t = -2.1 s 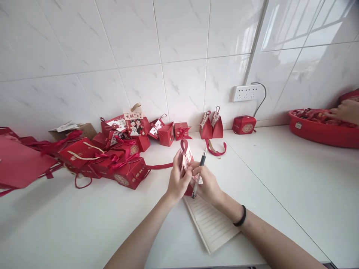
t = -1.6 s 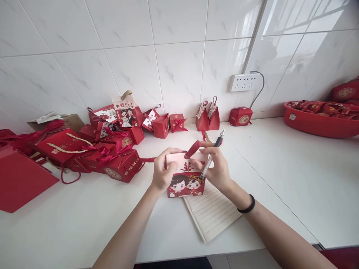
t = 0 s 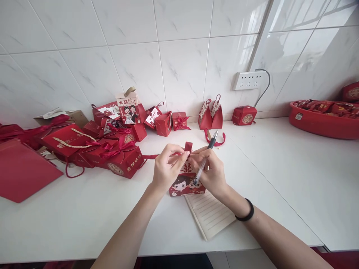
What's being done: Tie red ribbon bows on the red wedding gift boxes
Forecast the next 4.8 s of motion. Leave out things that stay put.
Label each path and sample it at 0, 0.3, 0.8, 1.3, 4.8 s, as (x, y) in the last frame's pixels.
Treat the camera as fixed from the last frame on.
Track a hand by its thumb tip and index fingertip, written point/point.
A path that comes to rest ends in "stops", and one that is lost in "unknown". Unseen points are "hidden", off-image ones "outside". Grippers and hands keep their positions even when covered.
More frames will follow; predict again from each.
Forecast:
left hand: (188, 153)/(183, 154) (185, 153)/(190, 150) (183, 157)/(189, 140) (184, 159)/(167, 132) unknown

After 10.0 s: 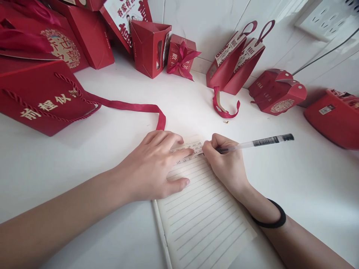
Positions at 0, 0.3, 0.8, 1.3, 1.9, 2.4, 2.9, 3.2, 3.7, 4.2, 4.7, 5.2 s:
black and clear pen: (248, 145) (248, 146) (262, 142) (228, 142) (268, 138) (222, 149) (215, 155) stops
red gift box with ribbon bow and cord handles: (45, 93) (45, 93) (45, 93) (45, 93) (48, 102) (63, 101) (50, 211) (51, 208) (36, 238) (43, 257) outside outside
lined paper notebook: (201, 209) (200, 209) (197, 197) (191, 183) (194, 175) stops
left hand: (185, 176)/(192, 154) (185, 176)/(192, 154) (184, 180)/(193, 154) (182, 167)/(186, 148) unknown
right hand: (207, 145)/(219, 156) (206, 148)/(219, 157) (225, 120)/(228, 133) (234, 137)/(232, 122) (269, 128)/(270, 104) (218, 139)/(214, 124) (215, 141)/(214, 133) unknown

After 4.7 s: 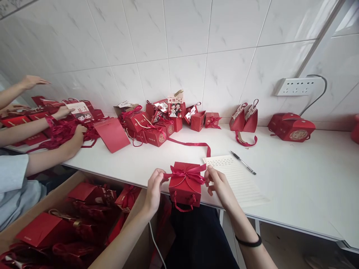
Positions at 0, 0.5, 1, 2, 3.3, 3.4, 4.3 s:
red gift box with ribbon bow and cord handles: (186, 184) (187, 184) (178, 177) (172, 134) stops
red triangular gift box with white card: (238, 119) (238, 119) (238, 119) (232, 116) (191, 177) (193, 177) (194, 175)
left hand: (163, 172)/(165, 178) (175, 167)/(169, 178) (180, 183)/(167, 159) (174, 141)/(160, 134) (194, 150)/(198, 152) (192, 152)/(200, 150) (190, 156)/(198, 144)
right hand: (207, 165)/(206, 181) (200, 174)/(206, 189) (202, 163)/(204, 172) (233, 105)/(235, 107) (208, 163)/(202, 158) (204, 161)/(200, 153) (198, 155)/(194, 156)

